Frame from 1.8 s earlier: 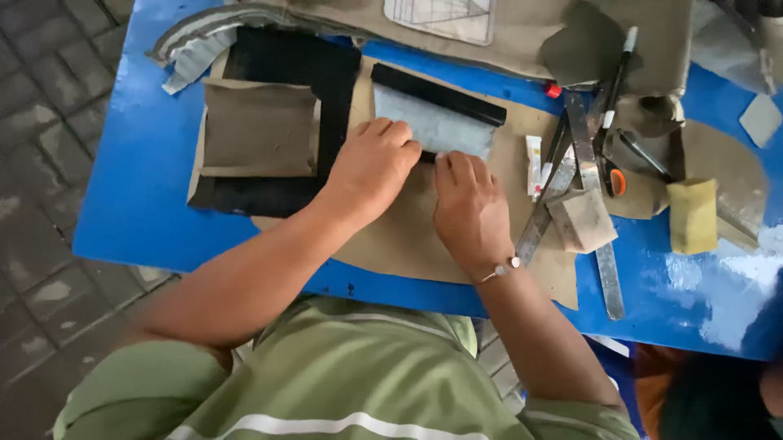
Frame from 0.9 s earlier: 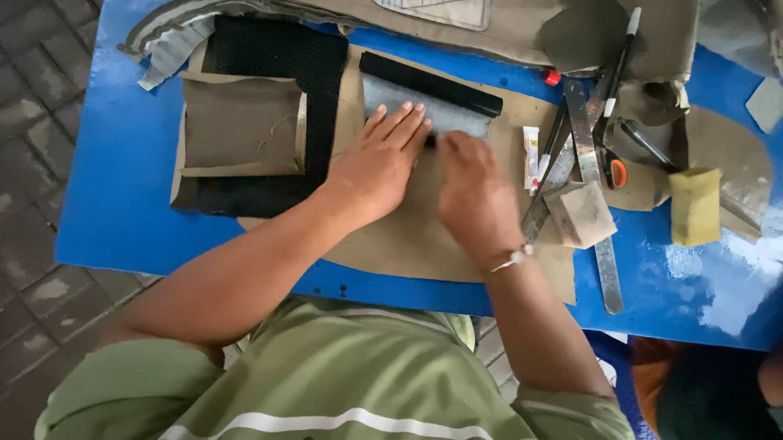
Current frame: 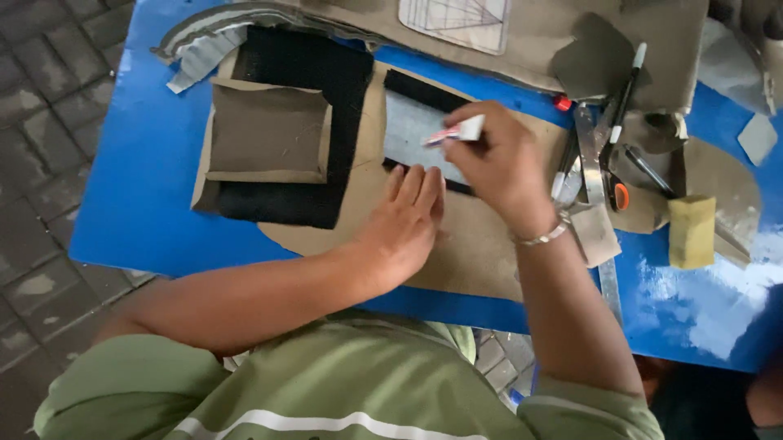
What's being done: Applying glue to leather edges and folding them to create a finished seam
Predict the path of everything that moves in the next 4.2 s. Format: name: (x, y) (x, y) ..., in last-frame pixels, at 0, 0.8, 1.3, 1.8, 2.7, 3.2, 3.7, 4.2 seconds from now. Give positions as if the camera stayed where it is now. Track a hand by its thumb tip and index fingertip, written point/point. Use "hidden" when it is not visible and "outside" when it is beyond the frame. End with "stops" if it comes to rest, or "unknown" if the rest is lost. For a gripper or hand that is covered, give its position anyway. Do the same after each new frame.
black leather piece with grey backing: (434, 127) (445, 130) (441, 135) (445, 135) (445, 140) (445, 136) stops
small white glue tube: (456, 132) (412, 155) (480, 178) (408, 153) (486, 168) (412, 148) (473, 137) (446, 151)
left hand: (448, 232)/(439, 188) (445, 247)/(438, 213) (449, 255)/(448, 198) (434, 259)/(435, 219) (446, 266)/(443, 205) (448, 264)/(441, 210) (452, 249)/(450, 179) (444, 251)/(443, 188)
right hand: (446, 147)/(448, 125) (413, 168)/(401, 152) (474, 188)/(469, 175) (401, 163)/(400, 147) (481, 179)/(478, 168) (405, 156)/(403, 139) (468, 144)/(466, 141) (439, 161)/(432, 147)

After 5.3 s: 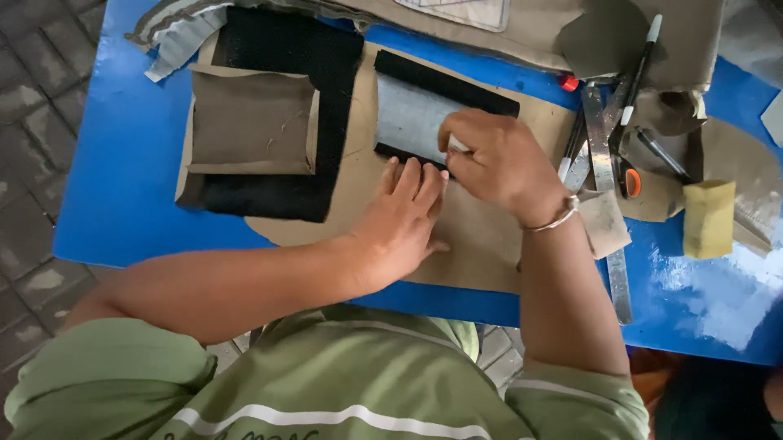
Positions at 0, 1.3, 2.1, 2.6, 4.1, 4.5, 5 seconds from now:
small white glue tube: (456, 144) (494, 123) (406, 129) (462, 136) (486, 124) (436, 126) (413, 124)
left hand: (443, 247)/(441, 179) (448, 232)/(444, 157) (449, 239)/(439, 180) (445, 239)/(440, 173) (448, 232)/(445, 164) (451, 229)/(442, 167) (448, 234)/(439, 175)
right hand: (459, 155)/(443, 143) (497, 134)/(481, 134) (399, 135)/(390, 122) (461, 146)/(453, 141) (489, 134)/(472, 129) (432, 130)/(421, 119) (407, 127)/(395, 114)

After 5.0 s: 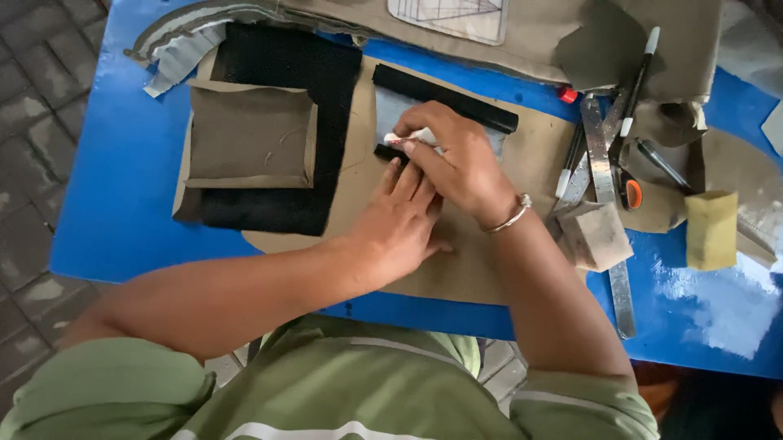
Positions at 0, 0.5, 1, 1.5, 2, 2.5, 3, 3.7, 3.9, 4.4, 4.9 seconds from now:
small white glue tube: (412, 138) (470, 138) (435, 136) (422, 139) (497, 142) (481, 137) (451, 130) (500, 133) (487, 132) hidden hidden
left hand: (448, 247)/(439, 188) (450, 245)/(444, 177) (447, 247)/(441, 182) (446, 248)/(440, 186) (451, 243)/(445, 172) (454, 229)/(446, 167) (449, 236)/(445, 170) (444, 234)/(448, 167) (448, 231)/(447, 167) (430, 167)/(444, 152) (419, 159)/(431, 158)
right hand: (407, 140)/(394, 128) (467, 146)/(456, 139) (428, 140)/(421, 124) (415, 146)/(406, 131) (502, 149)/(481, 143) (481, 142)/(470, 131) (444, 133)/(436, 120) (501, 141)/(487, 133) (484, 137)/(473, 131) (497, 143)/(487, 135) (464, 174)/(475, 162)

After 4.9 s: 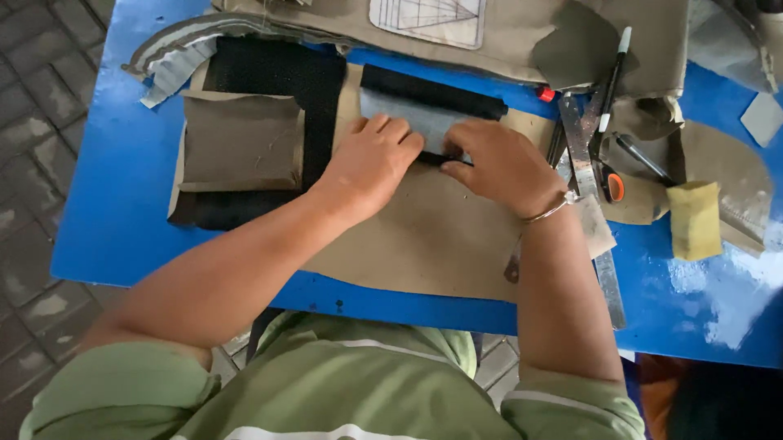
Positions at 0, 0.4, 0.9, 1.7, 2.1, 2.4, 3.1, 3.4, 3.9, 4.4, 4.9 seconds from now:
black leather piece with grey backing: (431, 120) (429, 122) (429, 122) (425, 129) (423, 131) stops
small white glue tube: hidden hidden hidden hidden hidden hidden hidden (431, 139) (384, 138) (383, 140) (431, 150)
left hand: (402, 157)/(412, 156) (402, 166)/(405, 165) (401, 161)/(403, 163) (399, 164)/(394, 174) (397, 162)/(398, 169) (419, 212)/(424, 187) (432, 242)/(434, 177) (426, 239)/(433, 183) (424, 237)/(431, 193) (424, 234)/(430, 194) (426, 241)/(433, 182)
right hand: (445, 170)/(455, 158) (443, 174)/(451, 162) (446, 166)/(458, 165) (440, 182)/(452, 172) (440, 178)/(450, 174) (436, 178)/(446, 170) (436, 124)/(433, 119) (412, 129)/(411, 123) (376, 133)/(372, 131) (372, 132)/(371, 132) (419, 142)/(418, 140)

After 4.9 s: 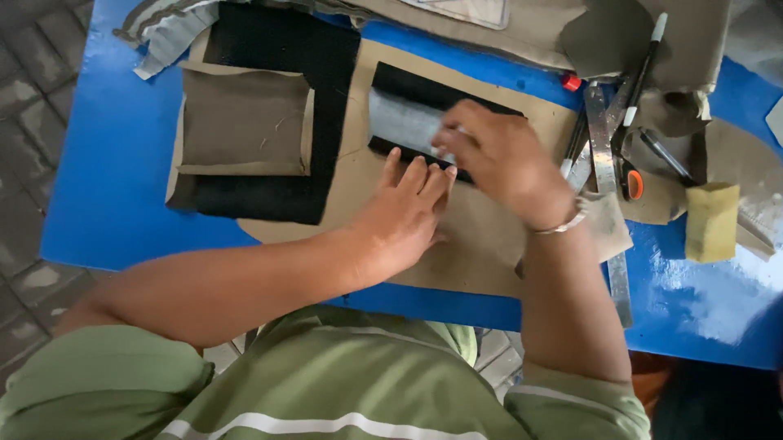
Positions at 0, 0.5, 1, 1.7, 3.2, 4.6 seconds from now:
small white glue tube: (451, 142) (506, 122) (512, 125) hidden (421, 118) (513, 117)
left hand: (438, 236)/(448, 175) (451, 234)/(454, 158) (448, 158)/(452, 136) (430, 156)/(433, 156) (435, 210)/(445, 167) (420, 161)/(441, 139)
right hand: (440, 133)/(437, 130) (503, 110)/(497, 121) (504, 111)/(506, 124) (478, 158)/(481, 157) (413, 115)/(410, 102) (512, 122)/(504, 102)

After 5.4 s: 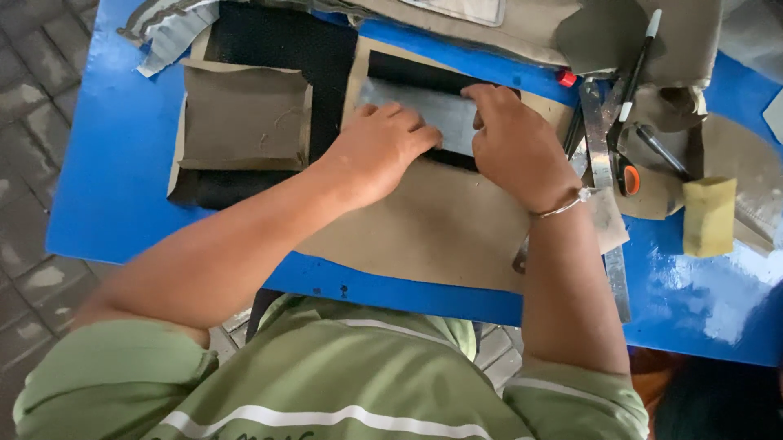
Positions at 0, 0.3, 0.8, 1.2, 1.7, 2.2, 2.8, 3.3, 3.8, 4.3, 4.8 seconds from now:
small white glue tube: hidden hidden (455, 116) (434, 114) (392, 110) (481, 127) hidden hidden hidden hidden hidden
left hand: (408, 149)/(426, 147) (423, 150)/(430, 143) (417, 180)/(435, 151) (420, 191)/(436, 155) (419, 194)/(428, 178) (432, 211)/(438, 150) (408, 158)/(432, 138) (406, 148)/(421, 145) (407, 142)/(417, 141) (436, 202)/(442, 150) (441, 205)/(443, 136)
right hand: (485, 128)/(465, 100) (484, 111)/(486, 81) (451, 108)/(447, 102) (427, 109)/(424, 107) (386, 115)/(383, 101) (480, 123)/(478, 121) (516, 127)/(483, 110) (467, 162)/(473, 149) (465, 156)/(477, 143) (467, 149)/(467, 133) (504, 89)/(499, 60)

